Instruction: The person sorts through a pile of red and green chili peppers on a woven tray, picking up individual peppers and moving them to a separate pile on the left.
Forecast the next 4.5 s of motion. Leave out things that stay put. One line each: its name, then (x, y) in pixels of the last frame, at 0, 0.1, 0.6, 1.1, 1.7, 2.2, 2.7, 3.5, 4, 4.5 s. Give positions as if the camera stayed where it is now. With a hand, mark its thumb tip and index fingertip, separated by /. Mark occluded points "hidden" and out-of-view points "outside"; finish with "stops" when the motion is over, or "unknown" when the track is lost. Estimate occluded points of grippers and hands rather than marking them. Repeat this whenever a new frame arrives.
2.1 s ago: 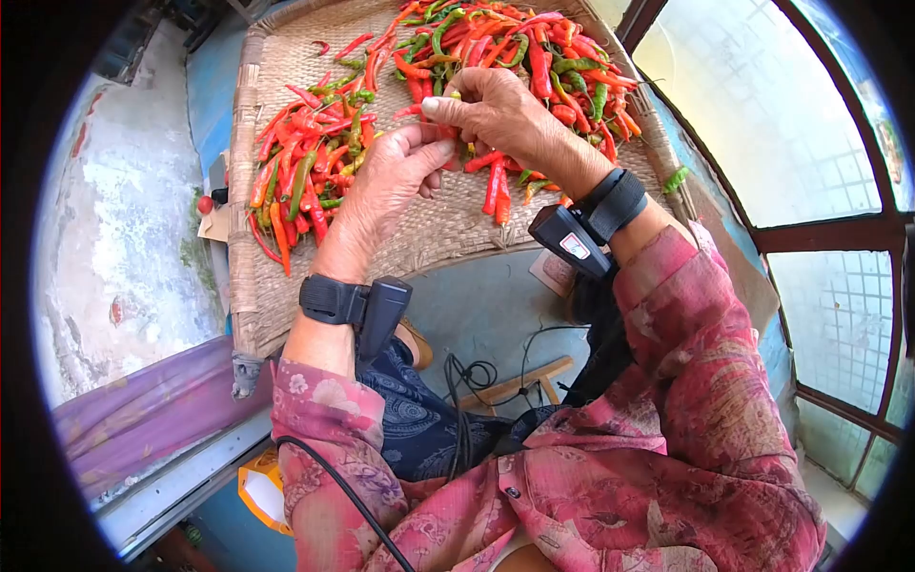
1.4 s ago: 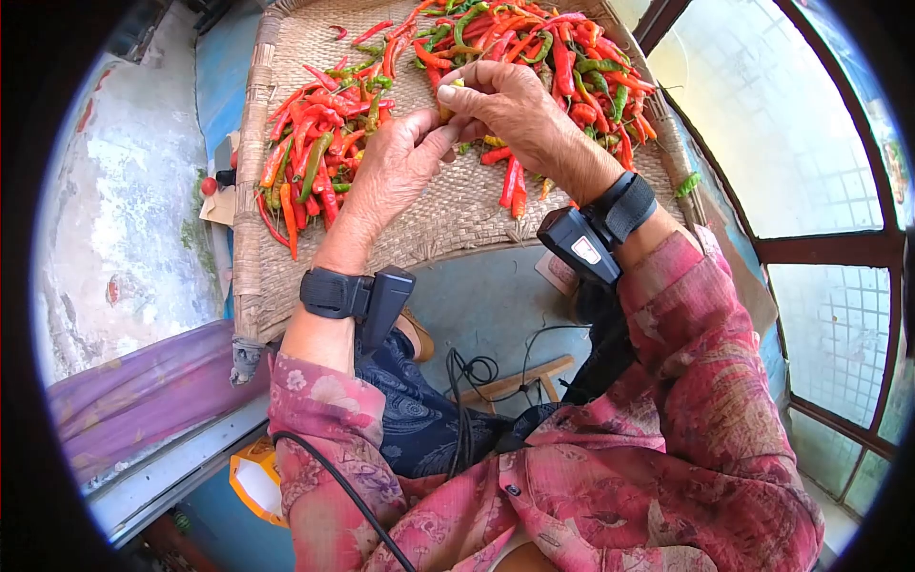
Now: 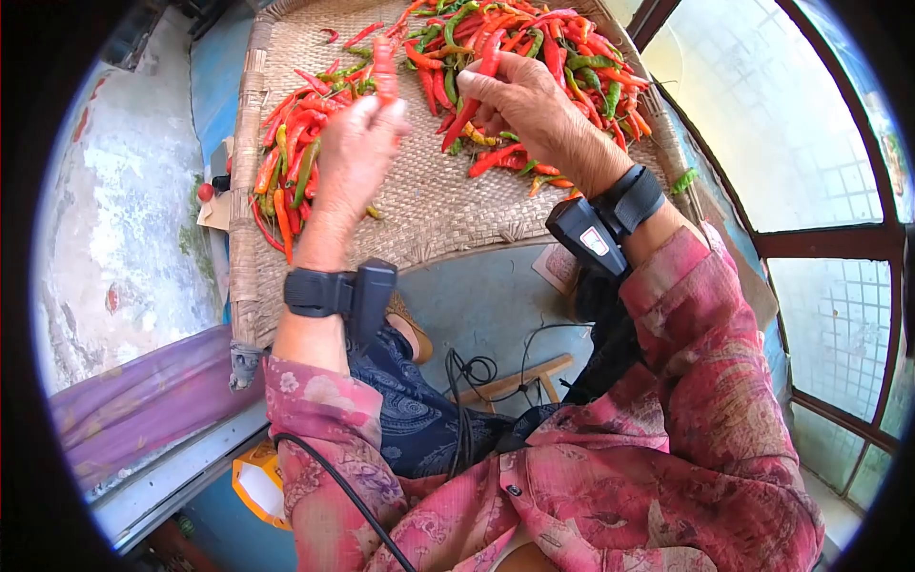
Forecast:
red chili pepper: (385, 70) (315, 77) hidden hidden hidden hidden hidden hidden hidden hidden
long red chili pepper: (480, 79) (481, 79) (434, 91) (282, 131) (281, 142) (281, 142) (281, 142) hidden hidden hidden
orange-red chili pepper: hidden hidden hidden hidden (490, 87) (392, 73) (297, 127) hidden hidden hidden
orange-red chili pepper: hidden hidden hidden hidden hidden (508, 52) (444, 81) (292, 114) (298, 128) (298, 128)
light green chili pepper: hidden hidden hidden hidden hidden hidden hidden hidden (502, 42) (522, 23)
left hand: (402, 100)/(401, 118) (340, 103)/(337, 115) (436, 136)/(427, 131) (275, 130)/(263, 133) (439, 144)/(433, 133) (410, 101)/(402, 123) (436, 137)/(428, 126) (308, 133)/(296, 131) (408, 138)/(404, 131) (495, 115)/(476, 97)
right hand: (456, 81)/(464, 93) (465, 73)/(471, 93) (431, 87)/(426, 104) (506, 155)/(503, 152) (479, 117)/(496, 103) (482, 59)/(488, 69) (430, 85)/(430, 96) (479, 124)/(458, 108) (498, 61)/(509, 48) (516, 59)/(514, 59)

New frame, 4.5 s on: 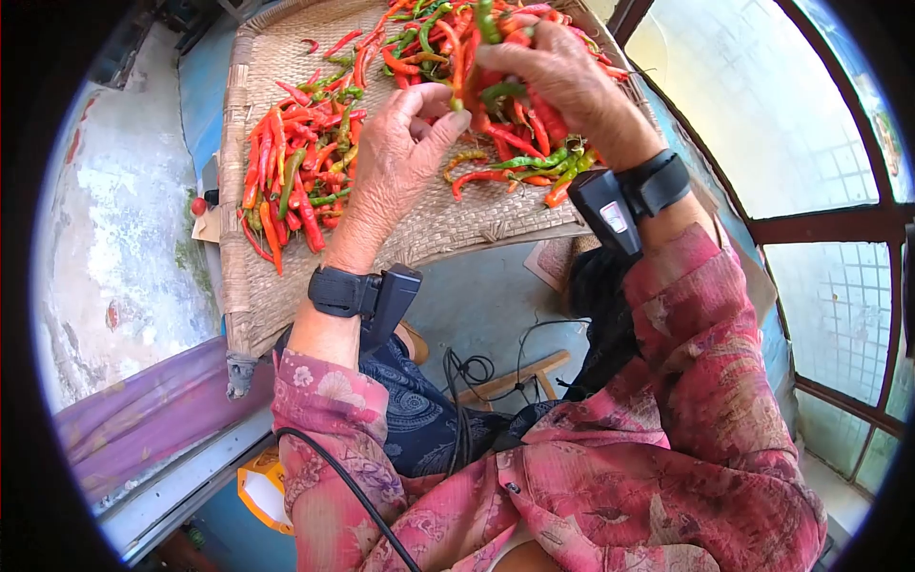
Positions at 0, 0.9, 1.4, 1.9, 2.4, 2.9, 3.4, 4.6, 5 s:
brownish orange chili pepper: hidden hidden (425, 109) (410, 90) (245, 124) (263, 146) stops
long orange-red chili pepper: hidden (435, 68) (437, 128) (430, 99) (446, 62) (418, 121) (335, 105) (278, 138) (278, 138)
slender red chili pepper: hidden (411, 104) (413, 164) (376, 153) (407, 102) (405, 101) (403, 101) (230, 122) (245, 174)
curved green chili pepper: (502, 92) (508, 64) (490, 110) (495, 86) (521, 56) (452, 116) (451, 94) (444, 124) (440, 119)
light green chili pepper: (486, 21) (510, 7) (473, 34) (492, 23) (507, 17) (444, 36) (434, 44) hidden hidden
glossy red chili pepper: (548, 114) (560, 90) (540, 109) (538, 111) (566, 95) (496, 127) (508, 115) (502, 140) (481, 144)
left hand: (464, 116)/(446, 99) (316, 108)/(299, 94) (404, 112)/(437, 114) (392, 114)/(408, 106) (246, 137)/(242, 139) (411, 130)/(404, 111) (338, 118)/(331, 103) (243, 132)/(225, 134) (422, 124)/(416, 121)
right hand: (482, 58)/(481, 58) (510, 15)/(494, 17) (471, 56)/(449, 59) (488, 33)/(470, 23) (524, 8)/(507, 3) (426, 81)/(414, 77) (461, 104)/(441, 82) (417, 79)/(424, 92) (411, 72)/(415, 91)

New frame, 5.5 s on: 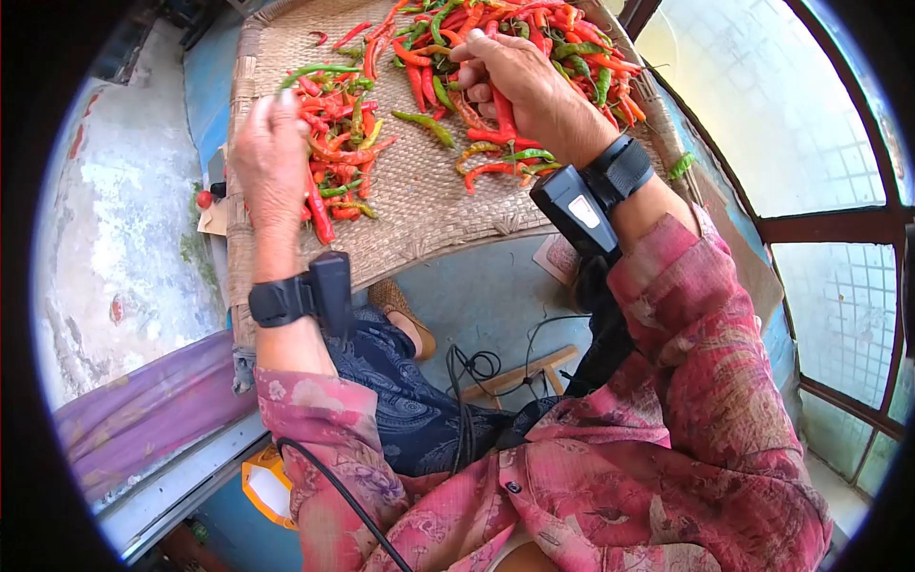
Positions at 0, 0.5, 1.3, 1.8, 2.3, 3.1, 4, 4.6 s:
curved green chili pepper: (312, 70) (268, 115) stops
glossy red chili pepper: (503, 110) (460, 108) (252, 139) (251, 174) hidden hidden hidden hidden
long olive-green chili pepper: hidden hidden (474, 83) (414, 108) (334, 83) (283, 151) stops
curled yellow-brown chili pepper: (476, 149) (476, 149) (476, 149) (476, 149) (476, 149) (476, 149) (476, 149) (452, 173)
yellow-green chili pepper: hidden hidden hidden hidden (497, 164) (497, 164) (497, 164) (462, 142)
left hand: (292, 95)/(294, 108) (467, 138)/(455, 140) (256, 141)/(239, 136) (349, 114)/(337, 96) (331, 100)/(323, 99) (440, 128)/(435, 139) (372, 111)/(364, 90) (286, 127)/(276, 112)
right hand: (473, 39)/(454, 64) (449, 29)/(424, 52) (450, 140)/(453, 108) (456, 98)/(458, 94) (465, 88)/(470, 82) (464, 46)/(452, 51) (408, 110)/(420, 114) (485, 169)/(474, 160)

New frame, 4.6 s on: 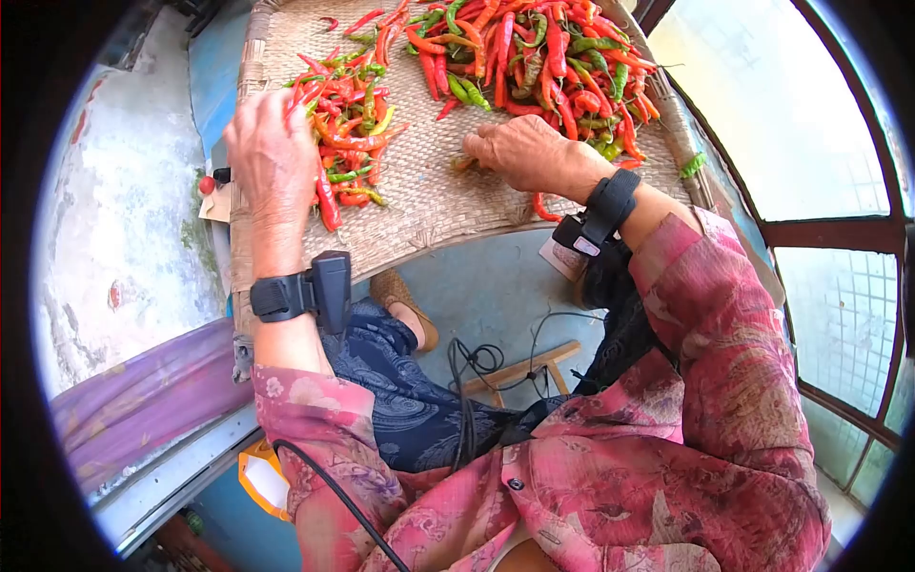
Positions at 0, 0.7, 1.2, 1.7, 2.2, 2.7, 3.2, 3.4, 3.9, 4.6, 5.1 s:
curled yellow-brown chili pepper: (466, 162) (378, 70) hidden hidden hidden hidden hidden hidden hidden hidden hidden
yellow-green chili pepper: (484, 128) (426, 89) (464, 26) (333, 104) (305, 200) (305, 200) (305, 200) (305, 200) (305, 200) (305, 200) hidden
curved red chili pepper: (542, 210) (542, 210) (542, 210) (542, 210) (542, 210) (415, 144) hidden hidden hidden hidden hidden
plump orange chili pepper: hidden hidden hidden hidden hidden hidden hidden hidden (541, 76) (424, 64) hidden
olive-yellow chili pepper: hidden hidden hidden hidden hidden hidden hidden hidden (564, 139) (495, 125) (462, 111)
bunch of green and orange chili peppers: hidden hidden hidden hidden hidden hidden hidden hidden (545, 64) (501, 41) (489, 29)
left hand: (297, 108)/(287, 92) (390, 71)/(404, 78) (334, 98)/(310, 78) (354, 101)/(339, 95) (533, 165)/(514, 107) (406, 95)/(394, 94) (280, 133)/(259, 124) (321, 123)/(306, 115) (436, 127)/(425, 115) (431, 93)/(437, 100) (374, 140)/(363, 127)
right hand: (499, 160)/(488, 150) (446, 101)/(426, 90) (480, 35)/(468, 43) (450, 28)/(451, 45) outside outside/(497, 3) (602, 177)/(562, 142) (590, 161)/(562, 144) (539, 113)/(532, 88) (466, 86)/(487, 86) (443, 64)/(472, 74)

